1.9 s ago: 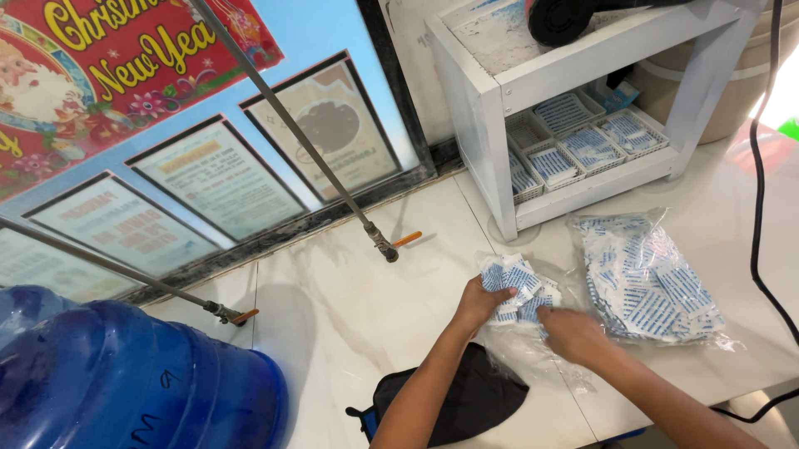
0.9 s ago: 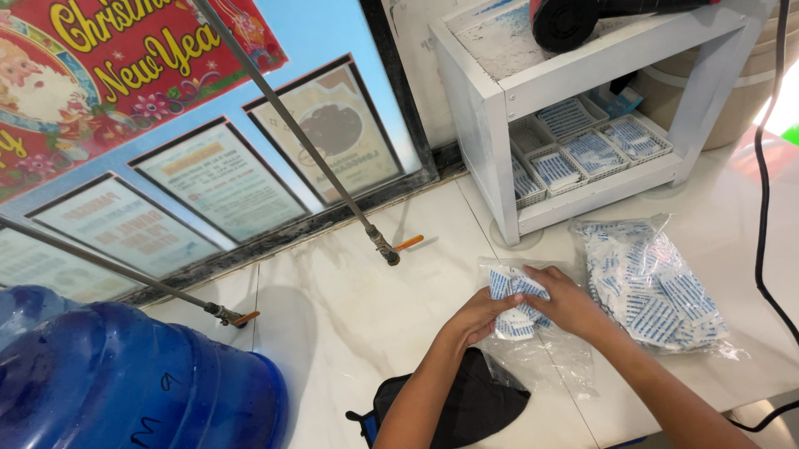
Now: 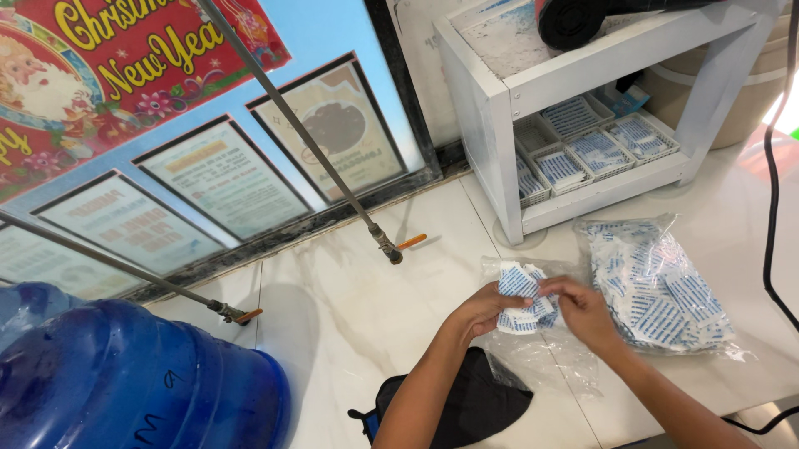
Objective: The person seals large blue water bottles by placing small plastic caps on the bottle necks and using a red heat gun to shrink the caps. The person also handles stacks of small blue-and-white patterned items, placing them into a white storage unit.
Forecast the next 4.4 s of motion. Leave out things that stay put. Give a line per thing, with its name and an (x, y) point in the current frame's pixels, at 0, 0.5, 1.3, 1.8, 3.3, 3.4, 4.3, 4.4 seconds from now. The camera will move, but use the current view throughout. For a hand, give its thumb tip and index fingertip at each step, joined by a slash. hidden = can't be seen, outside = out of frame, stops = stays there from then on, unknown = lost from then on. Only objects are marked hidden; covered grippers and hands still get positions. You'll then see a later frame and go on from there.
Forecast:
stack of blue-and-white printed seals: (521, 288) (538, 299) (533, 300) (537, 303) (530, 305) (532, 305) (675, 276) (663, 284)
left hand: (530, 302)/(534, 292) (539, 319)/(530, 293) (523, 317)/(520, 291) (525, 312)/(527, 292) (515, 306)/(520, 291) (516, 306)/(522, 292) (657, 279)/(659, 260) (650, 284)/(655, 263)
right hand: (556, 299)/(537, 291) (535, 297)/(531, 272) (543, 304)/(543, 287) (542, 309)/(539, 298) (543, 310)/(541, 289) (543, 308)/(541, 291) (687, 285)/(694, 265) (673, 290)/(681, 272)

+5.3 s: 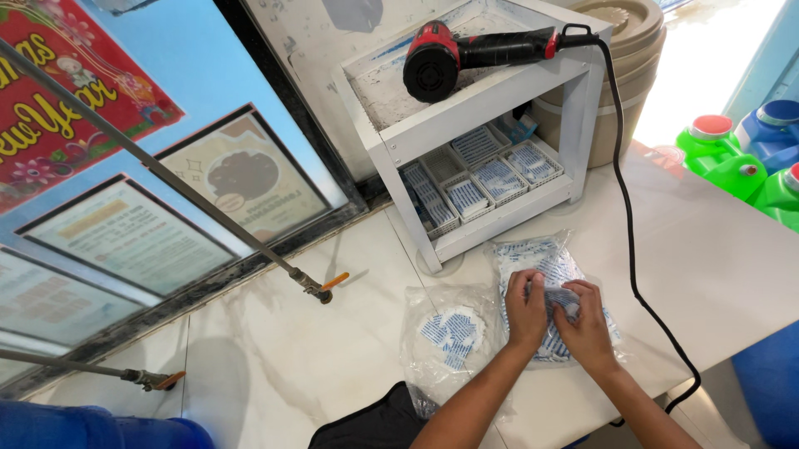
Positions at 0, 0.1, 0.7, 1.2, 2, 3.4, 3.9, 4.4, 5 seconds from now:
stack of blue-and-white printed seals: (558, 297) (557, 294) (560, 295) (559, 294) (559, 294) (547, 290) (553, 271) (540, 247) (524, 155)
left hand: (546, 278)/(542, 276) (553, 283)/(546, 283) (553, 284)/(552, 286) (547, 280)/(549, 286) (556, 292)/(554, 277) (530, 271)/(534, 272) (522, 263)/(520, 255) (526, 258)/(525, 250) (508, 258)/(508, 246)
right hand: (555, 306)/(569, 283) (555, 306)/(572, 283) (565, 306)/(576, 285) (563, 308)/(574, 295) (562, 306)/(572, 279) (557, 305)/(554, 277) (559, 284)/(562, 262) (554, 260)/(556, 238) (536, 163)/(532, 147)

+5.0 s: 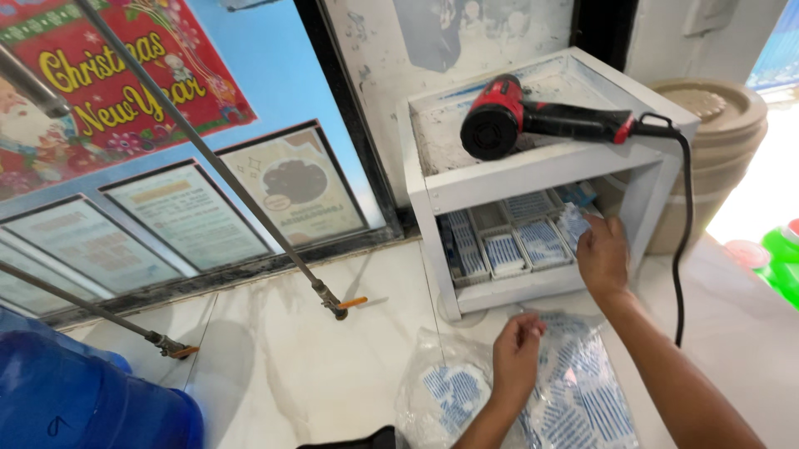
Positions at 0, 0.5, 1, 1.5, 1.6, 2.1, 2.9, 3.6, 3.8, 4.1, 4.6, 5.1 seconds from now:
stack of blue-and-white printed seals: (576, 226) (575, 229) (580, 244) (581, 237) stops
stack of blue-and-white printed seals: (454, 393) (454, 393) (454, 393) (454, 393) (454, 393) (454, 393) (454, 393) (453, 395) (457, 399) (458, 399) (445, 405) (431, 411)
left hand: (534, 330)/(536, 317) (490, 346)/(492, 328) (476, 348)/(479, 331) (461, 350)/(466, 336) (460, 351)/(466, 337) (454, 356)/(461, 344) (436, 404)/(438, 392) (459, 413)/(453, 375) (470, 413)/(456, 373) (478, 412)/(469, 376) (459, 399)/(460, 375) (441, 393)/(445, 375)
right hand: (587, 236)/(587, 218) (578, 246)/(572, 231) (572, 236)/(562, 224) (579, 224)/(568, 217) (572, 227)/(563, 220) (569, 239)/(555, 229) (492, 370)/(482, 372) (489, 406)/(477, 368) (489, 413)/(480, 363) (485, 420)/(481, 372) (472, 401)/(474, 368) (473, 394)/(473, 374)

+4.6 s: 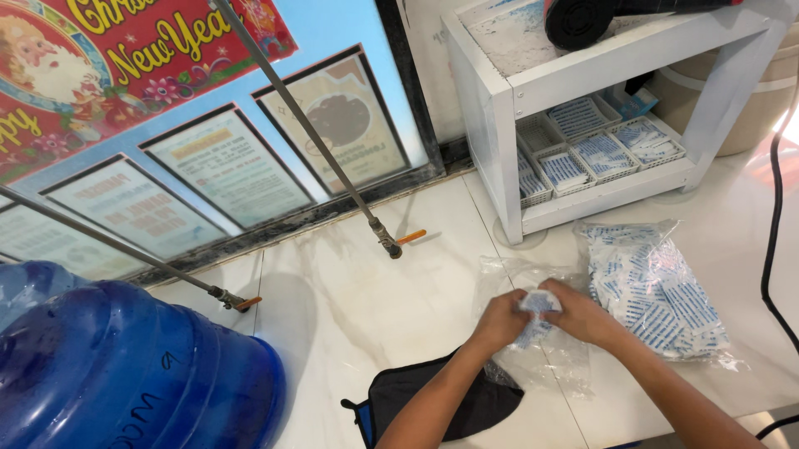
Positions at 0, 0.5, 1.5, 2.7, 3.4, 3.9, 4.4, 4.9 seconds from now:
stack of blue-and-white printed seals: (538, 307) (526, 313) (531, 282) (517, 294) (519, 295) (510, 289) (516, 296) (519, 299)
left hand: (531, 313)/(527, 292) (513, 309)/(516, 292) (524, 286)/(512, 272) (515, 296)/(517, 281) (504, 278)/(511, 284) (518, 280)/(515, 283) (522, 283)/(514, 287) (511, 282)/(513, 277)
right hand: (541, 316)/(538, 286) (541, 309)/(539, 291) (538, 298)/(555, 276) (532, 305)/(539, 279) (529, 308)/(536, 283) (531, 309)/(532, 280) (531, 316)/(537, 284) (536, 312)/(538, 294)

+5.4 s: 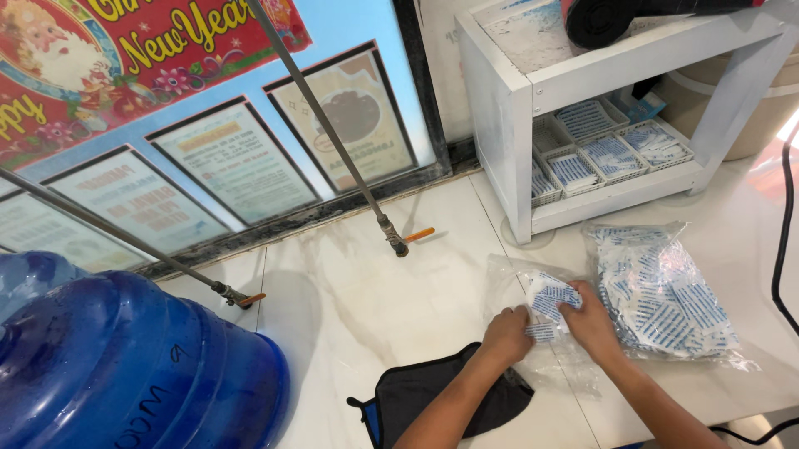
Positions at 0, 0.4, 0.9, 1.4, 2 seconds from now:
stack of blue-and-white printed seals: (552, 297) (543, 299) (530, 298) (525, 290) (528, 302)
left hand: (529, 338)/(527, 321) (529, 303)/(524, 289) (520, 311)/(519, 280) (533, 293)/(514, 275) (525, 287)/(508, 281)
right hand: (559, 303)/(566, 287) (553, 308)/(550, 291) (542, 315)/(540, 289) (544, 308)/(544, 280) (538, 320)/(550, 290)

